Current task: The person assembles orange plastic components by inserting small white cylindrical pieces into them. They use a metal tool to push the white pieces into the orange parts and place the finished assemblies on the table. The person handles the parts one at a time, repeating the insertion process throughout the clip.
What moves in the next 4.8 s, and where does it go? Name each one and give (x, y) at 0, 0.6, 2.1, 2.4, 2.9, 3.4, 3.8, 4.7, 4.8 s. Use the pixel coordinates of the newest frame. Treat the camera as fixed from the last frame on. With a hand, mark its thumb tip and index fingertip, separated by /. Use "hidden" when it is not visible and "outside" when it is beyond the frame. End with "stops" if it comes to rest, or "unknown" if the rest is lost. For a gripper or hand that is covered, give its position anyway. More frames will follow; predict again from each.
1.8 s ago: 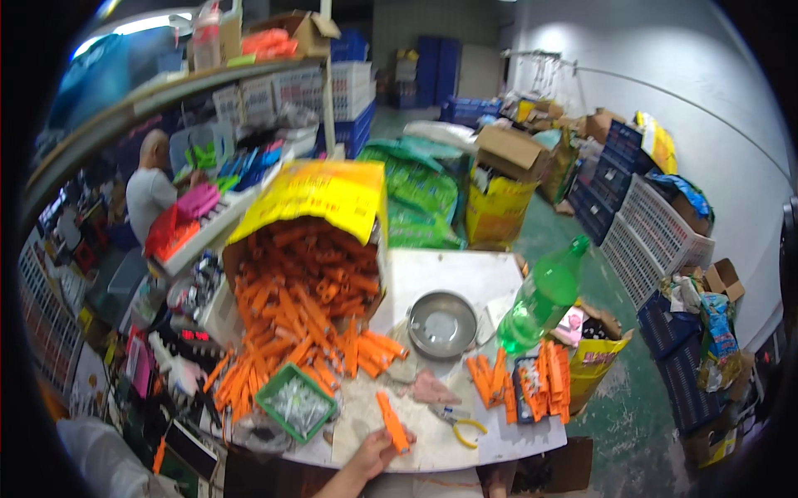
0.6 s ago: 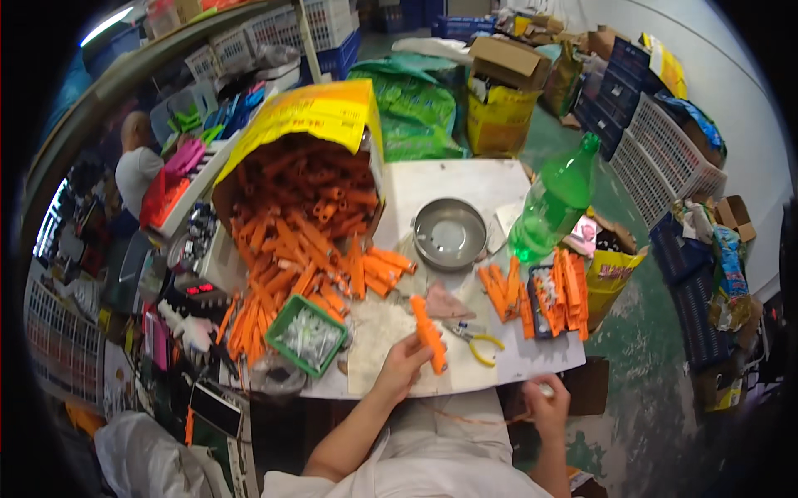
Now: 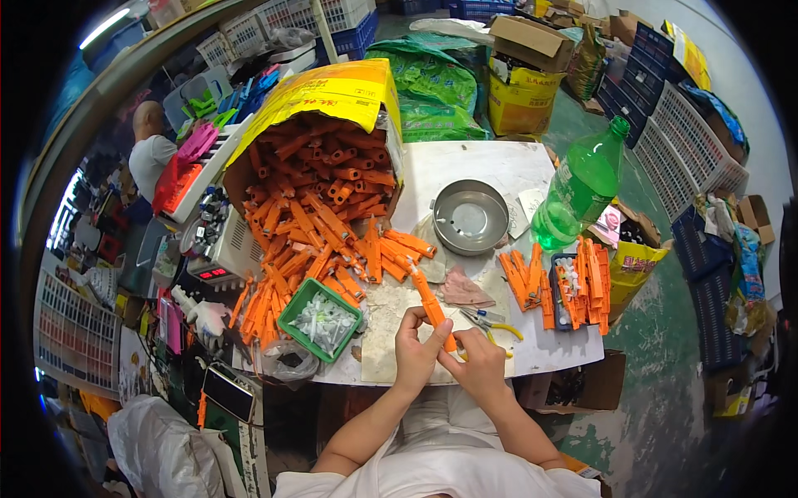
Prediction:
orange plastic tube assembly: (433, 308) (480, 270) (483, 271) (483, 272) (482, 271) (480, 268) (403, 347) hidden hidden
orange plastic tube body: (373, 250) (373, 250) (373, 250) (373, 250) (373, 250) (373, 250) (373, 250) (417, 285) (423, 303)
thin orange power cable with plug: (493, 397) (485, 380) (489, 384) (490, 383) (492, 382) (491, 381) (442, 377) (472, 391) (468, 386)
left hand: (448, 322)/(437, 315) (432, 349)/(424, 334) (441, 355)/(445, 348) (443, 354)/(445, 349) (443, 355)/(446, 348) (443, 355)/(446, 348) (453, 357)/(454, 350) (409, 283)/(403, 251) (415, 302)/(415, 267)
right hand: (438, 351)/(455, 341) (473, 307)/(487, 310) (478, 302)/(494, 310) (478, 302)/(493, 310) (476, 302)/(492, 309) (476, 298)/(488, 304) (415, 384)/(425, 375) (458, 346)/(464, 348) (451, 348)/(458, 349)

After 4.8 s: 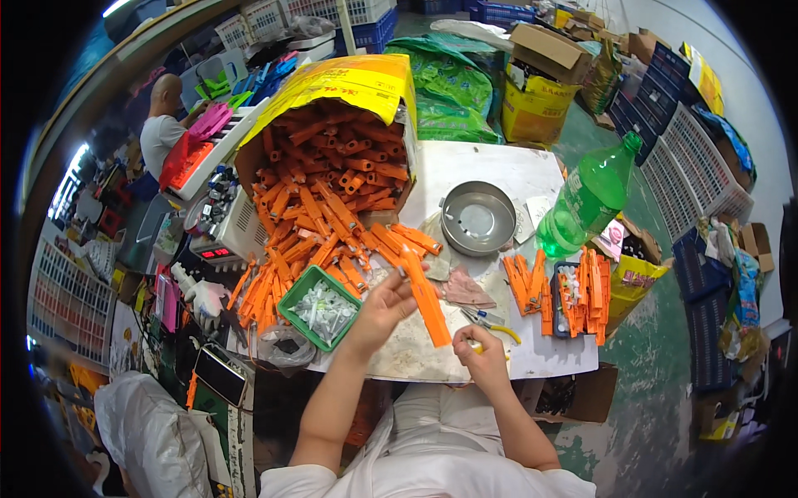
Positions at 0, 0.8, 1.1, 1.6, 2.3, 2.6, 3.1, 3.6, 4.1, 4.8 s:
orange plastic tube body: (425, 299) (429, 318) (431, 320) (436, 319) (443, 341) (420, 349) (435, 353) (441, 363) (436, 365) (430, 352)
small screwdriver with blue band: (484, 314) (484, 314) (484, 314) (484, 314) (485, 311) (482, 324) (476, 342) (477, 353) (484, 356) (469, 362)
left hand: (418, 296)/(419, 262) (439, 326)/(430, 298) (442, 328)/(431, 300) (449, 334)/(436, 303) (444, 348)/(449, 330) (427, 358)/(430, 335) (439, 364)/(446, 338) (441, 376)/(450, 347) (436, 378)/(446, 350) (432, 363)/(437, 333)
right hand: (450, 345)/(455, 347) (436, 353)/(451, 347) (436, 354)/(453, 349) (437, 357)/(452, 350) (489, 320)/(495, 313) (487, 331)/(491, 327) (485, 347)/(478, 349) (487, 356)/(480, 365) (493, 358)/(485, 367) (478, 364)/(470, 373)

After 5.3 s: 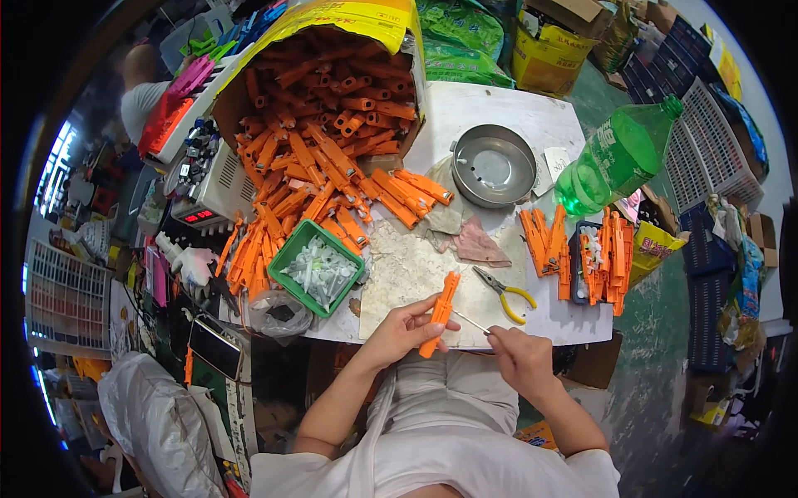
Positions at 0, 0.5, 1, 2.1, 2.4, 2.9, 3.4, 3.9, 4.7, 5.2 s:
orange plastic tube body: (440, 315) (441, 308) (438, 312) (418, 298) (419, 298) (418, 304) (420, 306) (420, 307) (421, 317) (427, 322)
small screwdriver with blue band: (484, 330) (479, 341) (489, 318) (475, 307) (479, 309) (471, 318) (471, 323) (471, 325) (468, 332) (469, 331)
left hand: (442, 324)/(446, 293) (443, 318)/(445, 286) (438, 316)/(447, 296) (417, 314)/(424, 284) (415, 311)/(422, 284) (396, 318)/(416, 292) (407, 318)/(418, 299) (404, 320)/(417, 299) (423, 321)/(427, 301) (432, 328)/(438, 305)
right hand: (490, 341)/(491, 333) (484, 347)/(479, 350) (490, 326)/(492, 314) (485, 322)/(482, 304) (488, 324)/(485, 306) (479, 331)/(478, 315) (479, 337)/(477, 320) (481, 340)/(478, 323) (475, 341)/(470, 326) (482, 339)/(467, 337)

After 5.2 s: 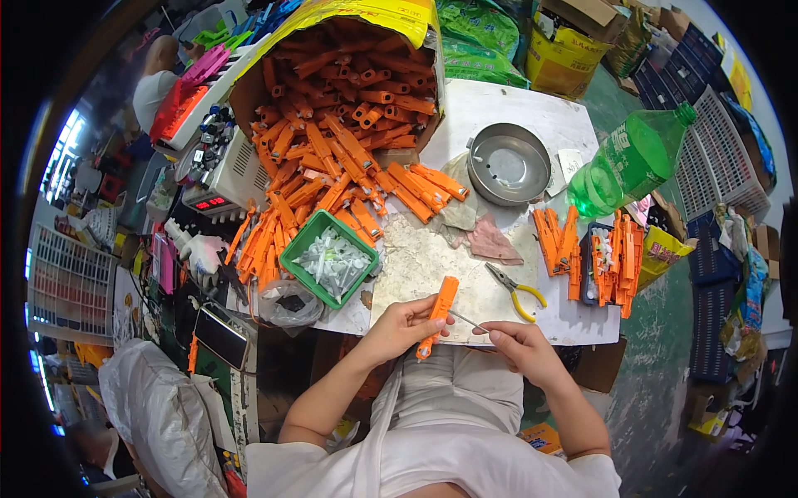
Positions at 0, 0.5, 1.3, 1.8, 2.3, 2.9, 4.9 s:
orange plastic tube body: (438, 317) (436, 315) (442, 310) (437, 304) (425, 290) (442, 307) (451, 312)
small screwdriver with blue band: (479, 327) (472, 325) (472, 338) (473, 343) (491, 313) (511, 274) (511, 274)
left hand: (442, 323)/(448, 300) (439, 317)/(444, 298) (448, 311)/(450, 296) (440, 308)/(446, 290) (426, 292)/(432, 279) (398, 301)/(381, 270) (440, 323)/(441, 303)
right hand: (492, 335)/(477, 333) (488, 348)/(479, 324) (491, 355)/(480, 340) (486, 350)/(478, 342) (496, 340)/(485, 317) (454, 321)/(454, 299) (591, 464)/(615, 453)

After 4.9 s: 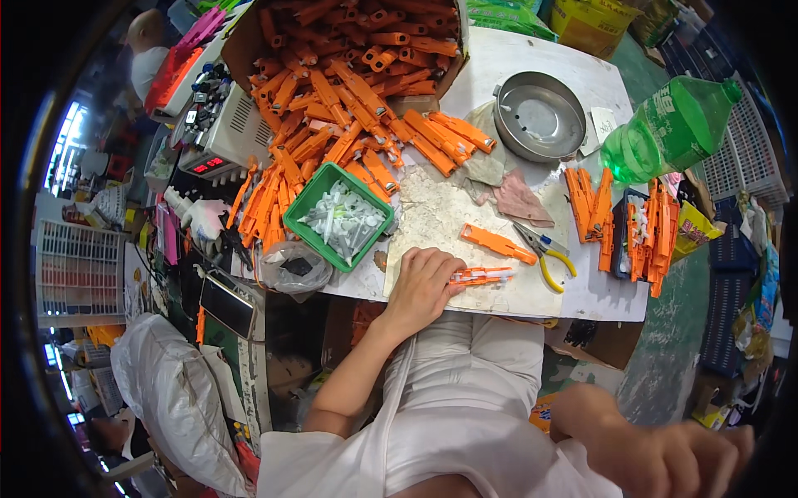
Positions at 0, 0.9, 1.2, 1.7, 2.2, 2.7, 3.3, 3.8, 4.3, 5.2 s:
left hand: (459, 289)/(460, 266) (456, 290)/(457, 266) (457, 290)/(459, 268) (457, 289)/(463, 272) (458, 290)/(468, 271) (444, 287)/(426, 249) (442, 278)/(433, 257) (450, 281)/(451, 271) (450, 281)/(452, 267) (522, 310)/(534, 303)
right hand: (622, 479)/(652, 473) (473, 289)/(469, 269) (479, 289)/(477, 268) (483, 293)/(480, 277) (485, 299)/(477, 286) unknown

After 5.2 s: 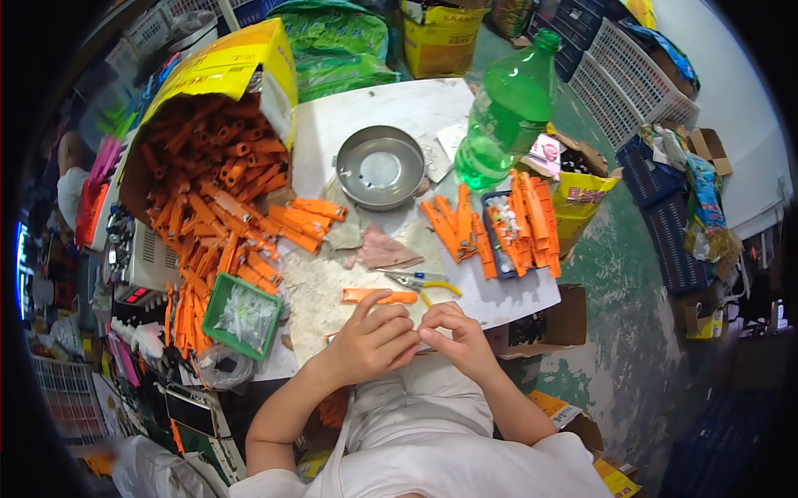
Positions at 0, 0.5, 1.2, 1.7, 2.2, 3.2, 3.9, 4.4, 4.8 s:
left hand: (412, 345)/(416, 337) (512, 246)/(510, 235) (237, 316)/(232, 309) (244, 304)/(242, 298) (251, 299)/(242, 293) (243, 313)/(252, 304) (234, 307)/(242, 300) (244, 311)/(251, 301) (246, 317)/(256, 308)
right hand: (421, 337)/(423, 334) (573, 301)/(567, 298) (469, 300)/(463, 304) (461, 307)/(457, 313) (444, 311)/(443, 319) stops

